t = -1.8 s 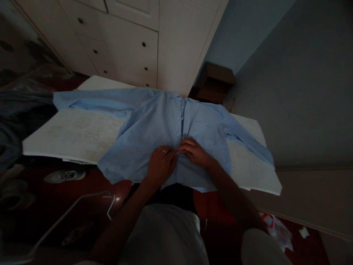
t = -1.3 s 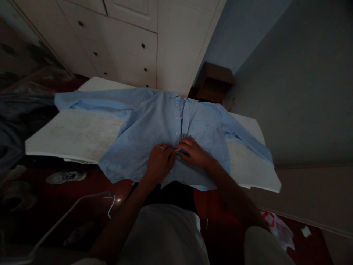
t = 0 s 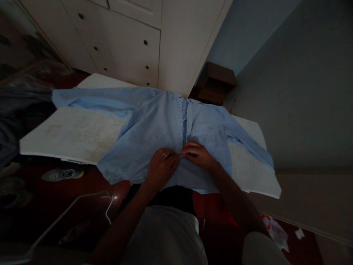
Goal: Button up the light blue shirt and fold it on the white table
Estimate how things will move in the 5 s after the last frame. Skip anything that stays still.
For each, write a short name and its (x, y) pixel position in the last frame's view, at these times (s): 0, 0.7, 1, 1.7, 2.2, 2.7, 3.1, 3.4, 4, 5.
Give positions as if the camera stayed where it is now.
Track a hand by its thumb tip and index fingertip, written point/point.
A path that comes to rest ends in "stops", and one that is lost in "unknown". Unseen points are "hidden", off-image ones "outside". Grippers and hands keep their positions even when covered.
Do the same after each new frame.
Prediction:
left hand: (179, 158)/(180, 157) (177, 158)/(180, 156) (178, 156)/(180, 155) (177, 155)/(179, 155) (175, 154)/(178, 156) (177, 154)/(177, 155) (176, 153)/(177, 156) (176, 153)/(178, 155) (175, 153)/(176, 155) (179, 158)/(177, 148)
right hand: (183, 155)/(180, 156) (183, 155)/(179, 156) (183, 155)/(179, 156) (183, 157)/(183, 152) (181, 155)/(178, 160) (180, 156)/(180, 159) (180, 157)/(180, 161) (180, 156)/(178, 159) (178, 157)/(177, 157) (197, 154)/(200, 141)

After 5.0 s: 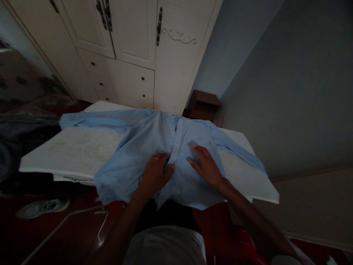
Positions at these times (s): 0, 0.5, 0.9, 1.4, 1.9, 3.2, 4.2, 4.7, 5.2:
light blue button-up shirt: (173, 155) (172, 153) (174, 154) (174, 155) (173, 155) (174, 149) stops
left hand: (174, 166)/(171, 157) (149, 158)/(144, 147) (152, 161)/(144, 146) (155, 163)/(143, 147) (162, 173)/(157, 154) (171, 148)/(172, 150) (175, 144)/(176, 146) (176, 144)/(178, 146) (178, 151)/(180, 148)
right hand: (190, 161)/(191, 150) (219, 165)/(219, 161) (224, 163)/(222, 162) (199, 166)/(195, 160) (177, 177)/(170, 169) (180, 148)/(178, 148) (179, 147)/(176, 147) stops

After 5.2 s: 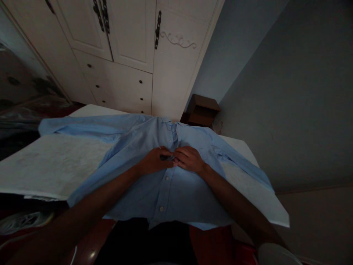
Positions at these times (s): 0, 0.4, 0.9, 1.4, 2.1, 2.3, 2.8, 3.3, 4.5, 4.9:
left hand: (174, 163)/(176, 159) (171, 162)/(176, 157) (169, 158)/(174, 155) (168, 158)/(173, 155) (170, 159)/(174, 156) (170, 158)/(173, 155) (171, 157)/(174, 156) (170, 157)/(174, 156) (167, 167)/(173, 151) (172, 173)/(168, 146)

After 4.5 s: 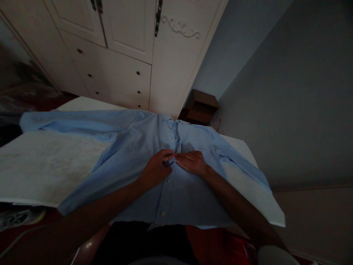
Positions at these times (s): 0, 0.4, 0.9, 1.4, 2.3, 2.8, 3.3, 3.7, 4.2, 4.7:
left hand: (168, 169)/(174, 152) (173, 175)/(169, 146) (175, 171)/(174, 147) (173, 163)/(173, 159) (172, 160)/(173, 160) (172, 159)/(173, 158) (174, 163)/(173, 159) (175, 162)/(175, 157) (173, 158)/(173, 159) (172, 157)/(173, 160)
right hand: (177, 161)/(175, 160) (175, 159)/(176, 162) (175, 160)/(176, 161) (176, 160)/(176, 161) (175, 161)/(174, 158) (176, 158)/(173, 156) (177, 158)/(175, 158) (179, 158)/(178, 160) (181, 153)/(180, 151) (178, 158)/(175, 159)

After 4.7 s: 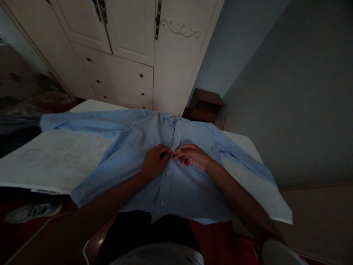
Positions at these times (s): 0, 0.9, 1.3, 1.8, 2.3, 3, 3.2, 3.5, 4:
left hand: (172, 151)/(173, 155) (172, 153)/(171, 146) (171, 150)/(169, 140) (169, 149)/(166, 142) (168, 153)/(170, 148) (128, 146)/(129, 140) (106, 147)/(106, 146) (110, 151)/(106, 154) (100, 153)/(92, 148)
right hand: (176, 152)/(174, 154) (175, 152)/(176, 154) (174, 153)/(175, 154) (174, 153)/(174, 154) (171, 154)/(173, 156) (217, 161)/(219, 158) (220, 167)/(223, 170) (221, 168)/(225, 172) (226, 164)/(228, 163)

